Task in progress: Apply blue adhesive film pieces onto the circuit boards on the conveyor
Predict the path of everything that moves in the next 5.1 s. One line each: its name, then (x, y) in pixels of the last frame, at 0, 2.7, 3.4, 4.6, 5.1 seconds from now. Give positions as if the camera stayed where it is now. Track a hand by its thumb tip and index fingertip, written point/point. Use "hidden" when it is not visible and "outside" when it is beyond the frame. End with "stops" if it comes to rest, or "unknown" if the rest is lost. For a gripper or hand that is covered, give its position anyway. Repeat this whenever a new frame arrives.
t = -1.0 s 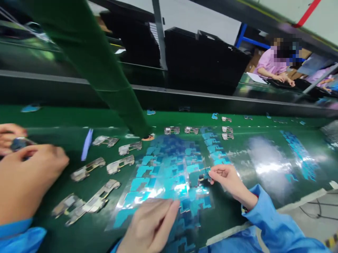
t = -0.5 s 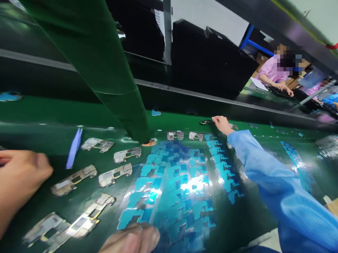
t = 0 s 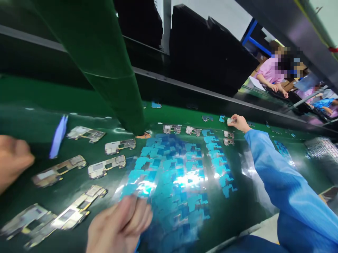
phone circuit board: (231, 122) hidden outside outside (189, 243)
blue adhesive film piece: hidden hidden (196, 195) (219, 207) (213, 197)
left hand: (138, 188)/(125, 227) (196, 212)/(193, 225) (193, 220)/(194, 221) (207, 220)/(203, 218) unknown

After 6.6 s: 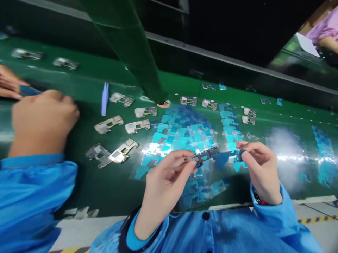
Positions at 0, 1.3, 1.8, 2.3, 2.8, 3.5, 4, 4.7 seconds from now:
phone circuit board: (204, 156) (214, 161) (213, 160) (212, 160) (212, 158) (210, 156) (208, 156) (208, 147)
blue adhesive film piece: (228, 157) (212, 161) (210, 161) (210, 161) (210, 158) (209, 157) (207, 157) (207, 147)
left hand: (195, 161)/(191, 159) (203, 169)/(205, 151) (201, 165)/(203, 151) (202, 166)/(203, 150) (202, 164)/(202, 149) (204, 161)/(201, 149) (203, 161)/(200, 150) (200, 150)/(194, 138)
right hand: (239, 153)/(242, 153) (226, 158)/(230, 157) (224, 157)/(228, 155) (223, 156)/(227, 155) (222, 156)/(226, 154) (220, 155)/(224, 154) (219, 155)/(224, 150) (220, 140)/(221, 147)

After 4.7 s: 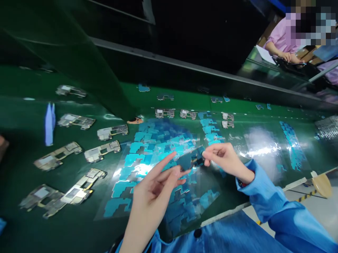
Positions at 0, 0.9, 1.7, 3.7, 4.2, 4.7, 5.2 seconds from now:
phone circuit board: (192, 160) (214, 105) stops
blue adhesive film piece: (191, 160) (214, 105) stops
blue adhesive film piece: hidden hidden (195, 163) hidden (195, 165) (193, 160) (185, 163)
left hand: (181, 168)/(175, 154) (123, 200)/(145, 200) (189, 171)/(194, 173) (185, 167)/(186, 178) (191, 176)/(189, 179) (183, 180)/(181, 187) (175, 175)/(175, 177)
right hand: (202, 153)/(204, 158) (190, 130)/(190, 123) (198, 170)/(193, 157) unknown

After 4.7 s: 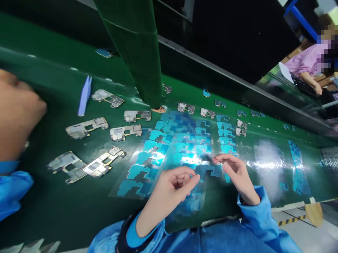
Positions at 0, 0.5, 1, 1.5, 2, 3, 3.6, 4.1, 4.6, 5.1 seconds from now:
phone circuit board: (167, 89) (167, 89) (167, 89) (169, 88) (190, 172) (200, 168) (205, 169) (203, 175) stops
blue adhesive film piece: (210, 160) (203, 161) hidden hidden hidden (207, 166) (204, 170) (204, 175) (203, 176) (200, 177)
left hand: (200, 177)/(196, 183) (195, 171)/(192, 172) (170, 151)/(169, 149) (72, 99)/(70, 89) (152, 143)/(150, 124) (190, 167)/(187, 155) (193, 174)/(196, 160) (199, 188)/(196, 163) stops
right hand: (221, 163)/(216, 161) (214, 159)/(215, 164) (177, 92)/(186, 80) (179, 97)/(184, 80) (199, 150)/(210, 125) (220, 167)/(223, 165) (219, 168)/(220, 167) (219, 170)/(221, 169) (219, 172)/(221, 171) (217, 172)/(219, 172)

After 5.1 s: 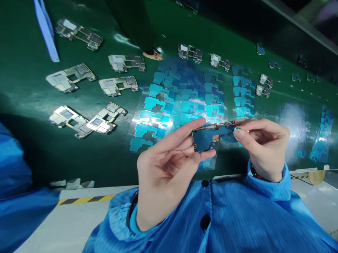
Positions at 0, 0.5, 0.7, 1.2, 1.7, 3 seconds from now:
phone circuit board: (212, 136) (212, 135) (213, 136) (212, 136) (212, 132) (202, 132)
blue adhesive film piece: (212, 137) (212, 137) (212, 137) (212, 137) (212, 133) (202, 133)
left hand: (208, 148)/(204, 120) (204, 149)/(201, 120) (202, 148)/(201, 120) (204, 148)/(203, 119) (206, 141)/(205, 117) (207, 132)/(197, 130)
right hand: (234, 133)/(237, 133) (231, 134)/(237, 131) (229, 135)/(237, 131) (229, 135)/(238, 132) (229, 131)/(235, 128) (217, 134)/(222, 124)

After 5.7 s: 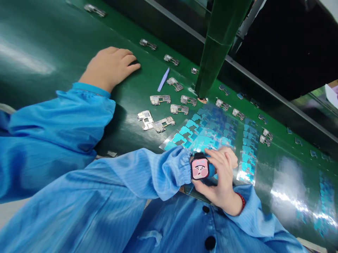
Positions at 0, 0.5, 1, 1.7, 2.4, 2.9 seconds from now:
right hand: (195, 178)/(204, 161) (221, 165)/(216, 143) (228, 98)/(230, 94) (226, 91)/(227, 85) (240, 109)/(239, 102) (219, 92)/(220, 84)

